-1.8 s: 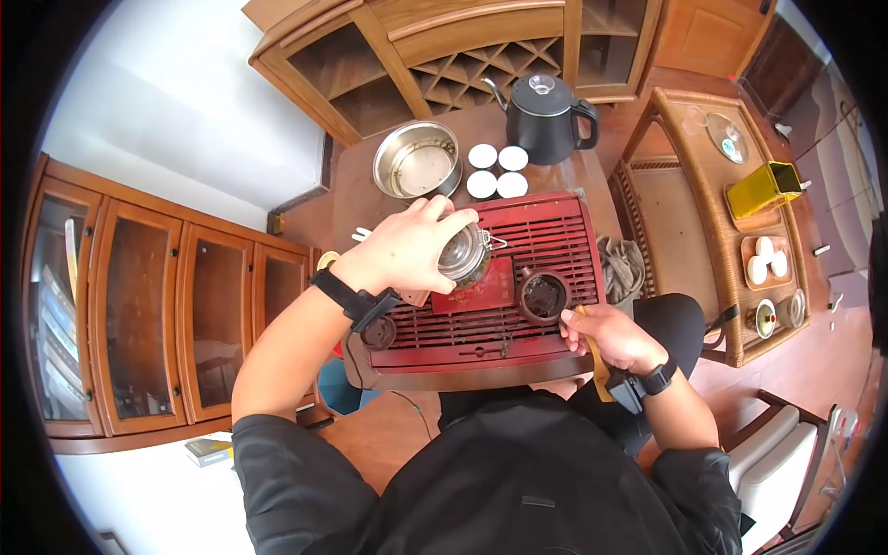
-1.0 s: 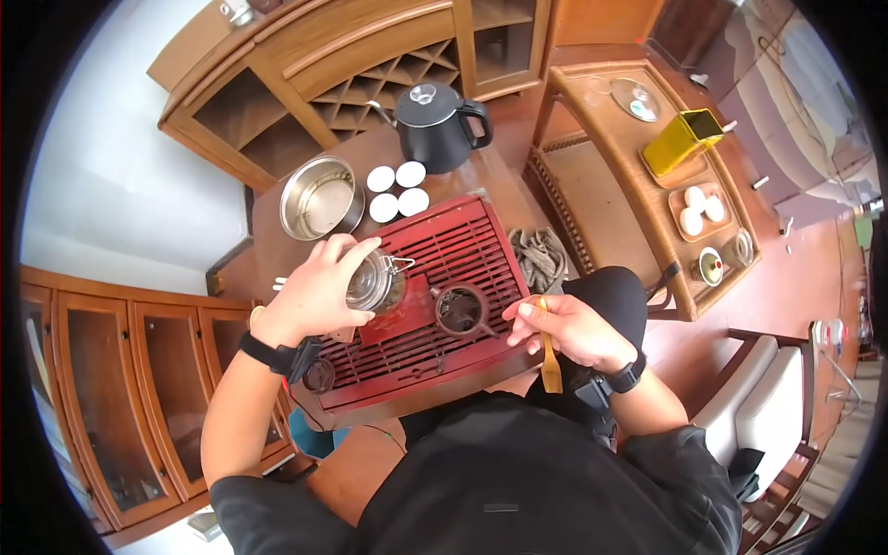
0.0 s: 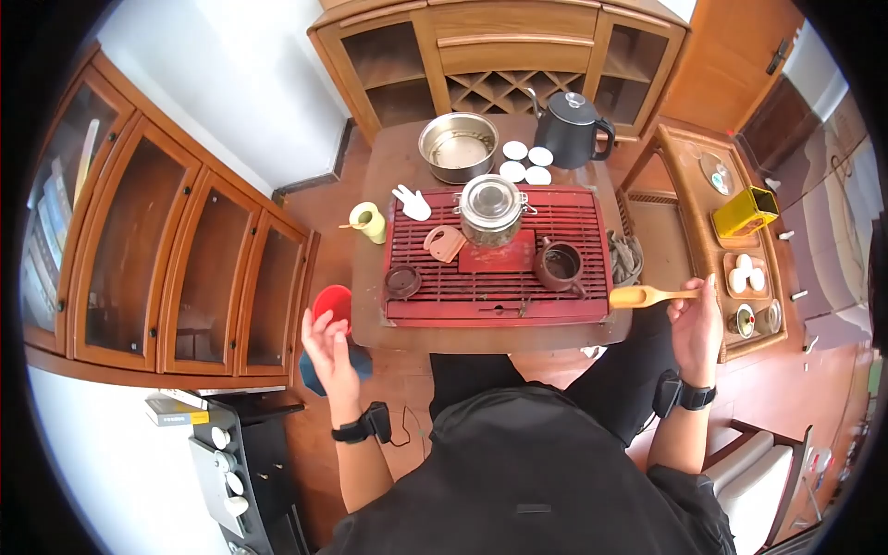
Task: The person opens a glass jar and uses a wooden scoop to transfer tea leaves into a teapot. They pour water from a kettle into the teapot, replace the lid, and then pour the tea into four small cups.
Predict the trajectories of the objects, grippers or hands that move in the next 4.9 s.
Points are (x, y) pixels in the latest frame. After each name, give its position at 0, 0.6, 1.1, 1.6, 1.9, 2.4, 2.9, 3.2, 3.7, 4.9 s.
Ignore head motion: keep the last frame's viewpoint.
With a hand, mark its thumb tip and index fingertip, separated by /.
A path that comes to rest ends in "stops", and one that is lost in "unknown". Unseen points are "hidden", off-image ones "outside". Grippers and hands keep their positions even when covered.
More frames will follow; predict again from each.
wooden tea scoop: (649, 296) (686, 272) (697, 262) (693, 260) (696, 265) (697, 267) (697, 267) (696, 265) stops
left hand: (338, 333)/(307, 309) (352, 297)/(347, 282) (361, 296)/(356, 282) (372, 304)/(361, 281) stops
right hand: (714, 279)/(693, 285) (716, 265)/(707, 269) (720, 260)/(709, 258) (718, 265)/(707, 262) (723, 272)/(711, 269) stops

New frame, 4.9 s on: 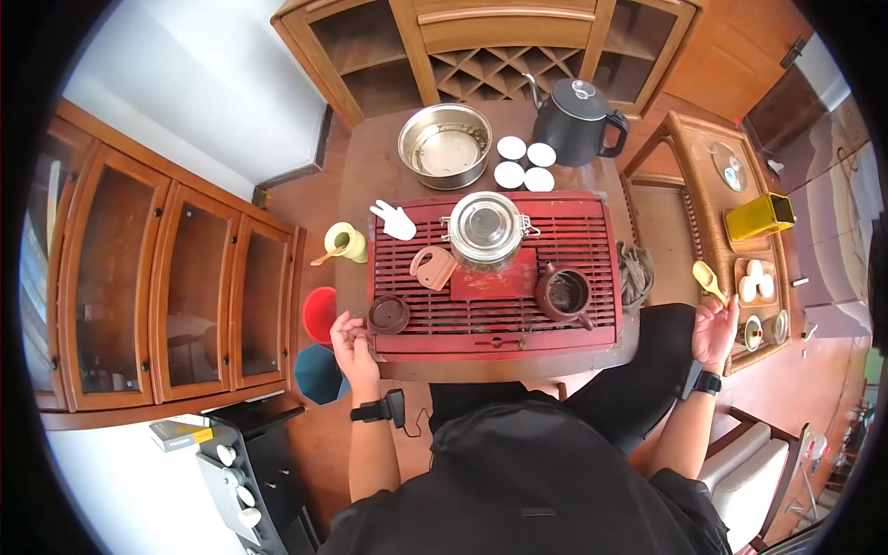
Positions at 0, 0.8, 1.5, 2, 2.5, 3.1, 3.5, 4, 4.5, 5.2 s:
wooden tea scoop: (709, 282) (710, 273) (710, 273) (713, 277) (712, 276) (712, 276) (712, 276) (712, 276) (706, 267) (702, 260)

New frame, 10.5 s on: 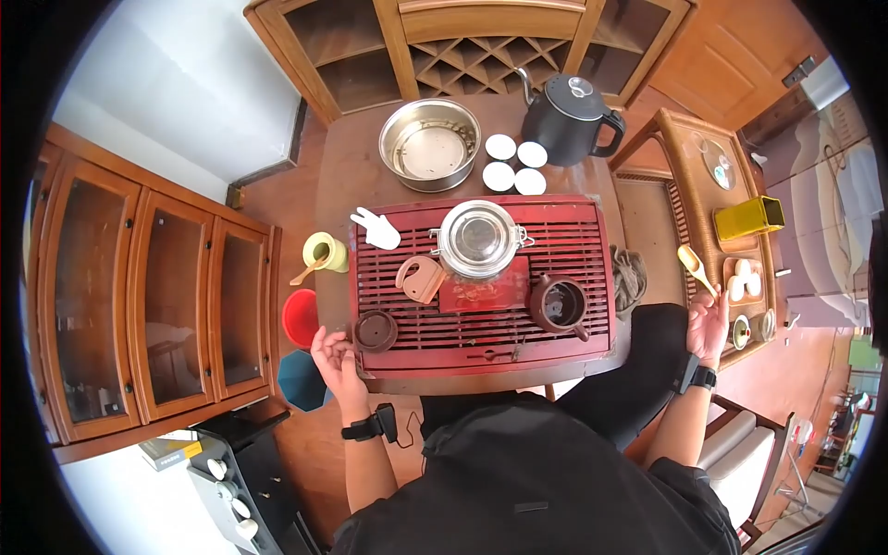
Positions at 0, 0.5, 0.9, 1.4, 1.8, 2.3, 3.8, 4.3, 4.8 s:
left hand: (348, 351)/(323, 327) (349, 352)/(327, 327) (349, 352)/(328, 326) (352, 354)/(334, 328) (352, 353)/(335, 326) (352, 351)/(336, 325) (357, 363)/(351, 338) stops

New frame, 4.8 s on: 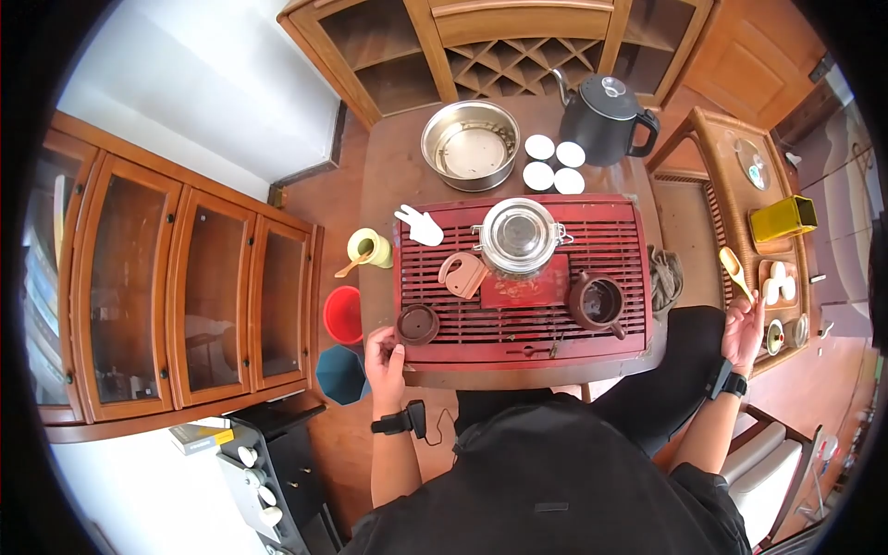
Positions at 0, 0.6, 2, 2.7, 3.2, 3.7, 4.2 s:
wooden tea scoop: (735, 272) (721, 282) (727, 277) (743, 249) (665, 234) (573, 222) (574, 217)
left hand: (399, 347)/(392, 330) (374, 336)/(362, 319) (365, 337)/(341, 320) (348, 348)/(306, 329) (514, 295)/(501, 236) (542, 274)/(541, 200) (542, 269)/(544, 204)
right hand: (763, 301)/(754, 293) (759, 298)/(749, 293) (760, 306)/(750, 297) (804, 234)/(786, 235) (561, 240)/(566, 222) (546, 228)/(572, 244) (543, 229)/(581, 245)

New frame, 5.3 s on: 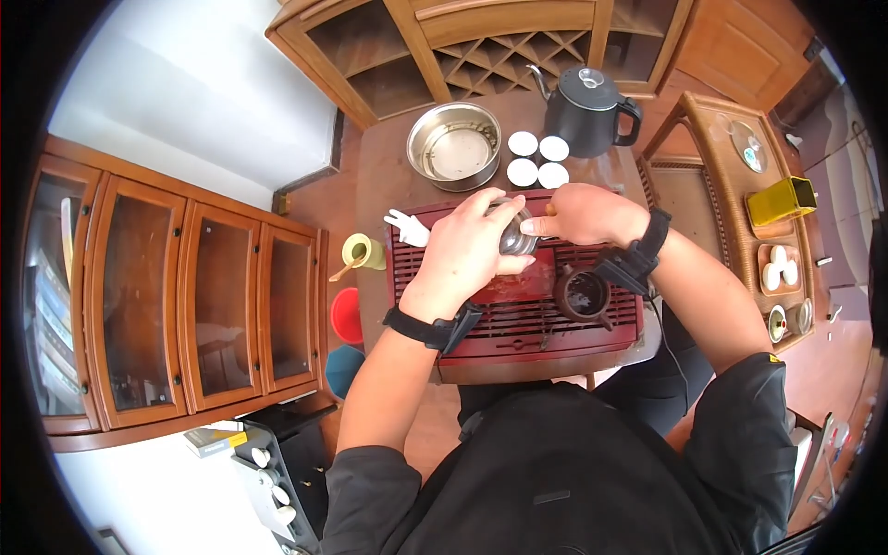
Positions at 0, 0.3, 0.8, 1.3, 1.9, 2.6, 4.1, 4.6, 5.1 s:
wooden tea scoop: (551, 210) (552, 210) (555, 210) (566, 217) (578, 202) (502, 227) (501, 238) (514, 233) (525, 231)
left hand: (522, 263)/(519, 204) (523, 264)/(519, 201) (523, 264)/(518, 201) (518, 273)/(514, 190) (480, 274)/(425, 184) (500, 297)/(442, 215) stops
right hand: (524, 230)/(566, 231) (524, 232)/(556, 224) (543, 240)/(546, 219) (562, 240)/(566, 225) (567, 156)/(572, 177) (512, 263)/(507, 249) (531, 266)/(514, 255) (530, 247)/(521, 236) (539, 244)/(529, 231)

